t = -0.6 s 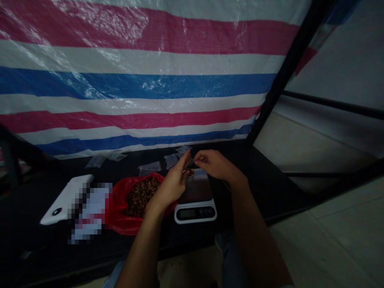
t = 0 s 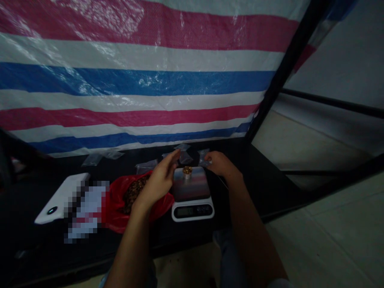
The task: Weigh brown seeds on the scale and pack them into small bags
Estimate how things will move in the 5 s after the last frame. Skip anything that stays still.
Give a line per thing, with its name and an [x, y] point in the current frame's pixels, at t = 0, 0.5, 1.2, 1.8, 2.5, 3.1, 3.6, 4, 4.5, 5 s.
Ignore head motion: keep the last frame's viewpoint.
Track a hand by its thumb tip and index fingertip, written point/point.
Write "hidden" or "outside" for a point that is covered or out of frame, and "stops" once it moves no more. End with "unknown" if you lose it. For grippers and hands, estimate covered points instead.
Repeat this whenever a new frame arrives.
small clear plastic bag: [203, 157] [207, 139] [167, 167] [168, 170] [174, 174] [173, 173] [174, 170] [176, 169] [175, 167] [177, 172]
left hand: [178, 165]/[181, 149] [174, 163]/[171, 146] [175, 172]/[172, 158] [177, 177]/[170, 160] [181, 180]/[176, 168] [183, 178]/[181, 168] [180, 177]/[179, 170] [180, 177]/[178, 166] [180, 174]/[179, 164] [176, 173]/[173, 162]
right hand: [209, 165]/[204, 163] [210, 146]/[208, 146] [170, 169]/[170, 159] [183, 161]/[180, 160] [187, 178]/[184, 170] [184, 177]/[176, 169] [171, 173]/[167, 167] [178, 173]/[169, 165] [179, 171]/[172, 160] [185, 180]/[181, 170]

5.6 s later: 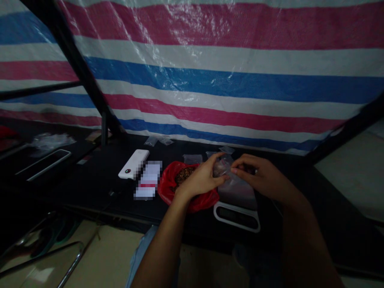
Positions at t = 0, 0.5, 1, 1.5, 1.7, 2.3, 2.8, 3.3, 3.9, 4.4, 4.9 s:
small clear plastic bag: [224, 167] [255, 155] [261, 159] [251, 165] [247, 167] stops
small portion of brown seeds: hidden [255, 156] [251, 161] [248, 166] stops
small portion of brown seeds: hidden hidden hidden hidden hidden hidden hidden hidden [206, 173] [234, 176] hidden
left hand: [229, 178]/[226, 153] [192, 177]/[197, 177] [193, 190]/[198, 179] [189, 182]/[196, 180] [190, 183]/[196, 181] [189, 185]/[195, 179] [186, 185]/[193, 181] [188, 186]/[194, 183] [190, 181]/[196, 182] [207, 174]/[210, 174] [238, 175]/[244, 178]
right hand: [231, 170]/[231, 172] [263, 158]/[260, 158] [265, 158]/[263, 158] [235, 163]/[227, 164] [200, 185]/[195, 181] [197, 184]/[192, 184] [193, 186]/[191, 183] [197, 184]/[193, 184] [209, 173]/[205, 175] [235, 173]/[233, 174] [246, 163]/[241, 163]

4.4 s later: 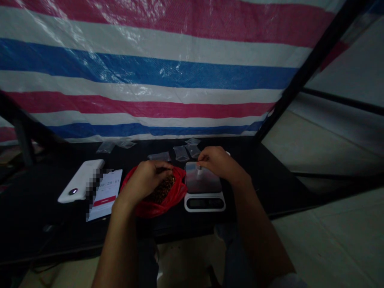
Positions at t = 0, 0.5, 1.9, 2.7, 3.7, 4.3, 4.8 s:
left hand: [171, 171]/[175, 170] [201, 165]/[207, 166] unknown
right hand: [199, 163]/[197, 165] [206, 152]/[202, 153] [166, 180]/[162, 182] [166, 179]/[161, 178] [202, 167]/[197, 165] [201, 164]/[196, 166] [169, 183]/[165, 179]

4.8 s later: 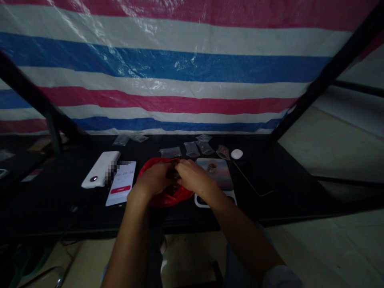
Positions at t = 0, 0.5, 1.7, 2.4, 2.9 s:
left hand: [169, 181]/[176, 173] [169, 175]/[175, 173] [173, 173]/[180, 172] [185, 165]/[189, 164] [212, 160]/[218, 159]
right hand: [180, 177]/[176, 173] [180, 171]/[174, 175] [212, 164]/[210, 166] [214, 161]/[208, 161] [221, 157]/[213, 158]

